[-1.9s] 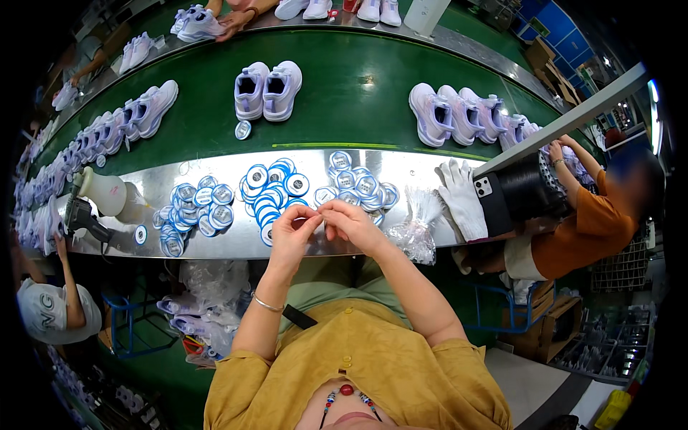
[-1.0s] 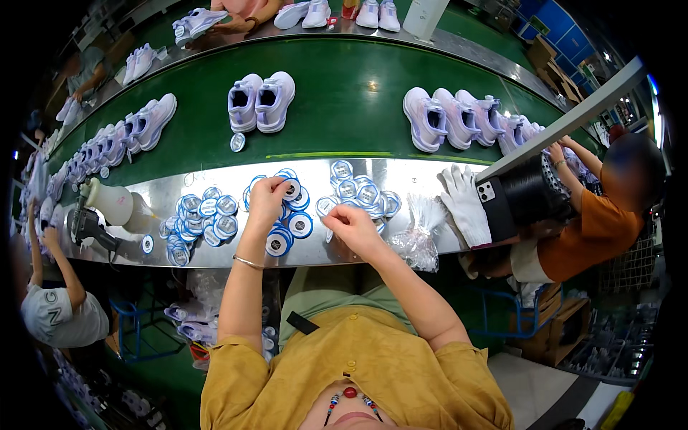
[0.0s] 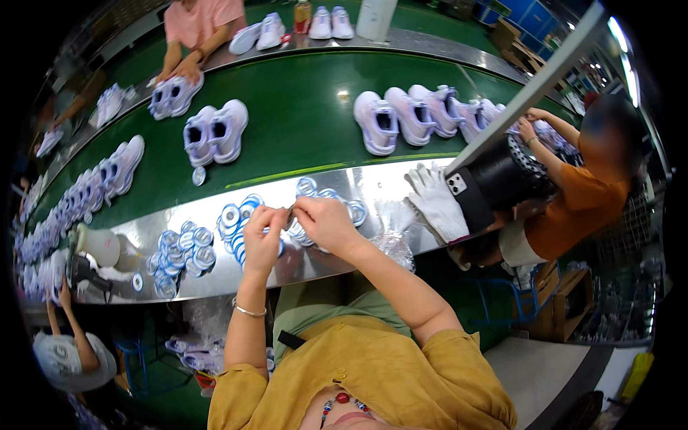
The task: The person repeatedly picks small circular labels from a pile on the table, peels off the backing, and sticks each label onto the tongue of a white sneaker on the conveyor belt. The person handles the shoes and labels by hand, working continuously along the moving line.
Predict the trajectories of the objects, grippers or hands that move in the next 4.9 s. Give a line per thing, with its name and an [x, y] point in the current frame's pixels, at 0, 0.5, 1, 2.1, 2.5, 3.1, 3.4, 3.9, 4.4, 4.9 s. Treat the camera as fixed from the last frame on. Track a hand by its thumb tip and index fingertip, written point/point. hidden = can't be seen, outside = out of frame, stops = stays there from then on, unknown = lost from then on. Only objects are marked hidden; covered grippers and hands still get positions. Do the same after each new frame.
white and lavender sneaker: [376, 123] [376, 123] [367, 108] [260, 120] [240, 133] stops
white and lavender sneaker: [411, 116] [411, 116] [402, 107] [274, 121] stops
round blue and white label: [289, 217] [378, 160] hidden hidden hidden [235, 137] [228, 140] [208, 148] [201, 150] [202, 154]
left hand: [284, 212]/[286, 215] [377, 153]/[375, 158] [374, 124]/[372, 116] [247, 136]/[248, 137] [224, 134]/[226, 134] [231, 131]/[231, 133] [218, 133]/[221, 131] [207, 146]/[208, 132] [200, 148]/[201, 135] [203, 150]/[203, 139]
right hand: [297, 210]/[300, 214] [381, 164]/[381, 163] [404, 117]/[405, 118] [260, 137]/[261, 135] [256, 124]/[252, 122] [238, 121]/[239, 120] [227, 123]/[227, 126] [208, 139]/[210, 141] [201, 144]/[202, 142] [205, 142]/[205, 136]

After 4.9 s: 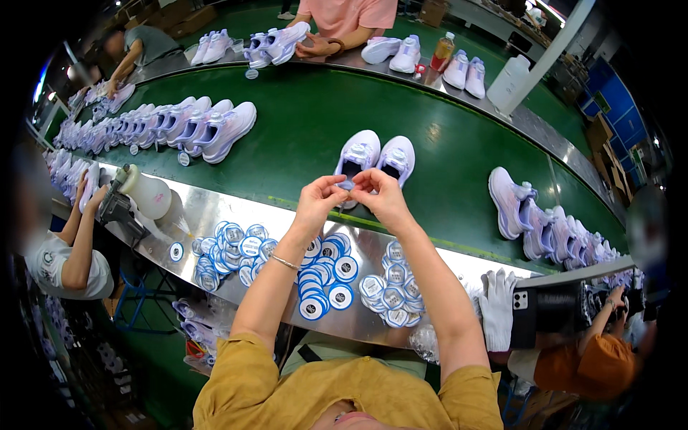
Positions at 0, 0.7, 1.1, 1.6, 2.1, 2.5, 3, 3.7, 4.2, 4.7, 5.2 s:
clear plastic loop fastener: hidden [495, 285] [535, 296] [493, 309] [419, 312] [384, 315] [363, 317] [349, 320] [329, 330] [355, 325] [347, 328]
round silver and blue label: hidden hidden [444, 310] [433, 310] [396, 311] [371, 319] [349, 312] [343, 331] [331, 338] [356, 331] [347, 334]
round blue and white label: [312, 307] [312, 307] [312, 307] [312, 307] [312, 307] [312, 307] [312, 307] [312, 307] [312, 307] [321, 306] [315, 284]
left hand: [345, 193]/[346, 177] [490, 308]/[501, 297] [492, 345]/[503, 324] [439, 319]/[444, 304] [402, 312]/[399, 309] [377, 322]/[378, 319] [351, 311]/[352, 307] [340, 318]/[346, 315] [313, 319]/[314, 316] [319, 327]/[308, 315] [312, 306]/[307, 301]
right hand: [356, 190]/[357, 182] [501, 284]/[503, 286] [538, 293]/[536, 293] [493, 310]/[491, 310] [419, 316]/[418, 315] [384, 320]/[383, 317] [367, 319]/[370, 316] [350, 327]/[350, 324] [332, 331]/[331, 332] [357, 326]/[358, 327] [347, 329]/[350, 329]

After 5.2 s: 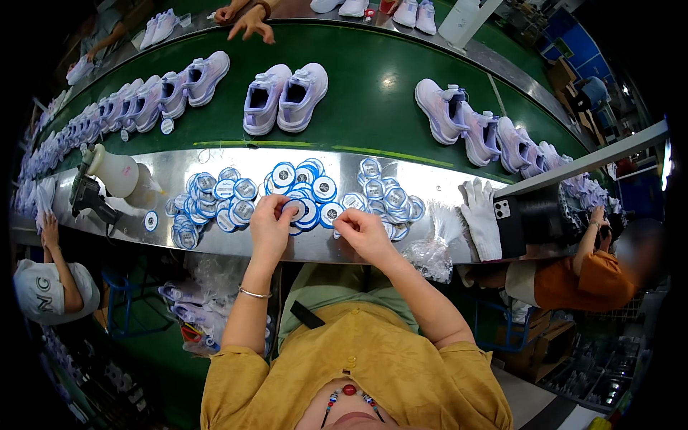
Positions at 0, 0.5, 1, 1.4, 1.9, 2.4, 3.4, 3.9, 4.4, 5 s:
white and lavender sneaker: [440, 111] [440, 111] [440, 111] [440, 111] [426, 98] [363, 105] [373, 91] [381, 65] stops
white and lavender sneaker: [478, 134] [478, 134] [478, 134] [478, 134] [469, 120] [415, 101] [373, 54] stops
clear plastic loop fastener: [335, 223] [338, 198] [390, 188] [444, 173] hidden hidden [383, 115] [389, 98] [383, 95] [360, 94]
round silver and blue label: [337, 233] hidden hidden hidden hidden hidden [396, 123] [398, 112] [387, 107] [370, 106]
round blue and white label: [294, 211] [316, 203] [349, 193] [391, 181] hidden hidden [361, 146] [359, 139] [350, 135] [341, 135]
left hand: [294, 206]/[288, 202] [326, 198]/[324, 200] [373, 192]/[377, 192] [443, 173]/[441, 175] [489, 127]/[488, 111] [410, 118]/[410, 110] [375, 113]/[376, 116] [390, 104]/[391, 106] [376, 99]/[378, 102] [355, 99]/[356, 96]
right hand: [336, 222]/[339, 225] [342, 200]/[346, 206] [395, 199]/[394, 197] [449, 184]/[445, 178] [508, 143]/[508, 145] [435, 121]/[437, 122] [395, 118]/[391, 116] [394, 98]/[391, 93] [391, 94]/[385, 90] [368, 93]/[365, 93]

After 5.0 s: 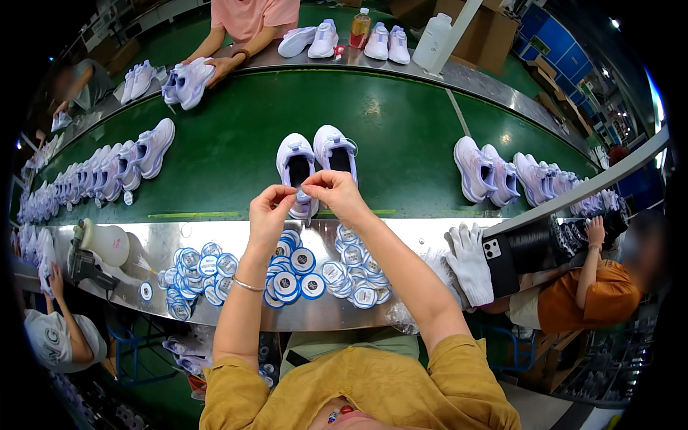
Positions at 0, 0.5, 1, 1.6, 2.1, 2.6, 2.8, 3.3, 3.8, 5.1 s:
white and lavender sneaker: [296, 170] [296, 170] [296, 170] [296, 170] [263, 168] [254, 169] [251, 164] [257, 158] [258, 154] [241, 152]
clear plastic loop fastener: [299, 189] [290, 186] [283, 189] hidden hidden hidden hidden hidden hidden hidden
round silver and blue label: [304, 211] [298, 210] [290, 211] [201, 211] stops
round blue and white label: [303, 212] [295, 211] [287, 212] hidden hidden hidden hidden hidden hidden hidden
left hand: [294, 197]/[296, 192] [287, 197]/[286, 184] [283, 199]/[280, 183] [267, 183]/[257, 165] [253, 177]/[252, 164] [254, 171]/[258, 164] [249, 167]/[254, 163] [262, 155]/[262, 151] [262, 153]/[257, 149] [244, 155]/[238, 152]
right hand: [306, 189]/[304, 187] [296, 187]/[292, 177] [288, 196]/[283, 183] [290, 171]/[293, 156] [289, 163]/[286, 158] [276, 170]/[275, 165] [259, 173]/[258, 165] [260, 176]/[257, 167] [256, 176]/[252, 161] [242, 180]/[237, 165]

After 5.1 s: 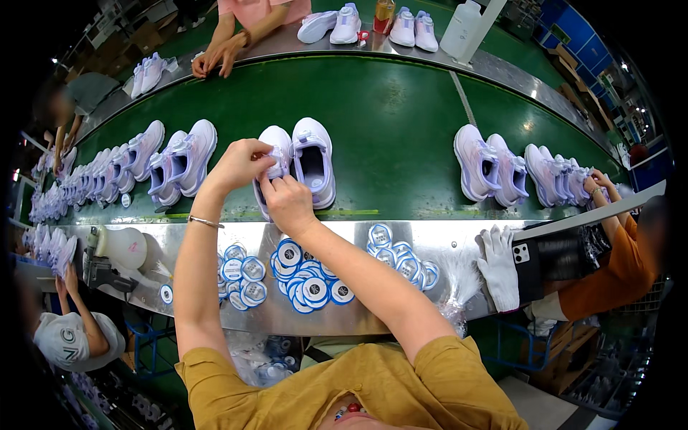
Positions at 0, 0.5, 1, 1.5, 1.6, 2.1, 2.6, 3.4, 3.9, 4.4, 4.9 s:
white and lavender sneaker: [273, 169] [264, 170] [257, 170] [246, 172] [244, 173] [230, 182] [214, 186] [201, 188] [196, 187] [178, 190] [178, 190]
white and lavender sneaker: [313, 162] [313, 162] [313, 162] [313, 162] [313, 162] [313, 162] [313, 162] [313, 162] [313, 162] [313, 162] [239, 181]
left hand: [272, 163]/[264, 158] [259, 163]/[251, 157] [251, 164]/[243, 158] [230, 159]/[224, 163] [228, 162]/[221, 169] [229, 173]/[222, 171] [219, 185]/[211, 180] [212, 183]/[205, 179] [206, 181]/[200, 178] [183, 172]/[174, 168] [236, 175]/[226, 152]
right hand: [270, 191]/[264, 174] [261, 193]/[255, 177] [255, 193]/[248, 178] [245, 194]/[240, 181] [240, 193]/[237, 183] [218, 171]/[231, 158] [227, 170]/[230, 164] [212, 177]/[219, 172] [206, 176]/[215, 174] [237, 151]/[246, 135] [271, 166]/[265, 151]

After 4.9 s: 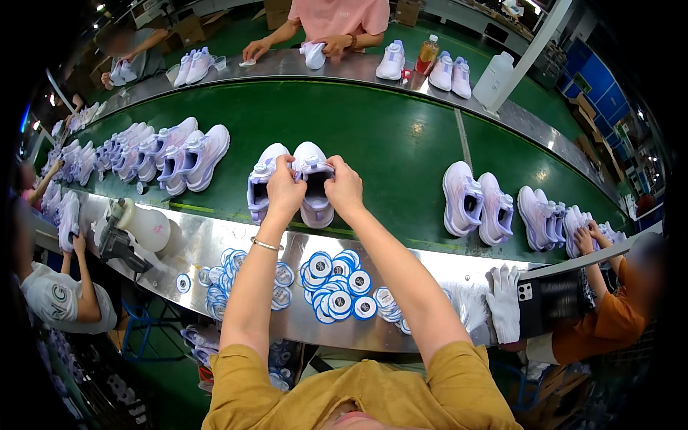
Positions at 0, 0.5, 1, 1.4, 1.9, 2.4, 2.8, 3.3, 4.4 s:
white and lavender sneaker: [314, 184] [310, 187] [304, 184] [304, 185] [297, 184] [294, 185] [291, 185] [287, 183] [277, 181]
left hand: [296, 181]/[290, 158] [303, 186]/[309, 169] [291, 171]/[300, 161] [306, 174]/[305, 170] [311, 173]/[300, 169] [307, 172]/[303, 166] [295, 172]/[297, 165] [294, 168]/[284, 164] [271, 160]/[262, 162]
right hand: [331, 179]/[329, 165] [325, 188]/[325, 181] [308, 192]/[307, 182] [310, 197]/[306, 180] [304, 198]/[300, 184] [296, 195]/[295, 186] [292, 198]/[290, 186] [287, 199]/[284, 183] [271, 197]/[268, 180]

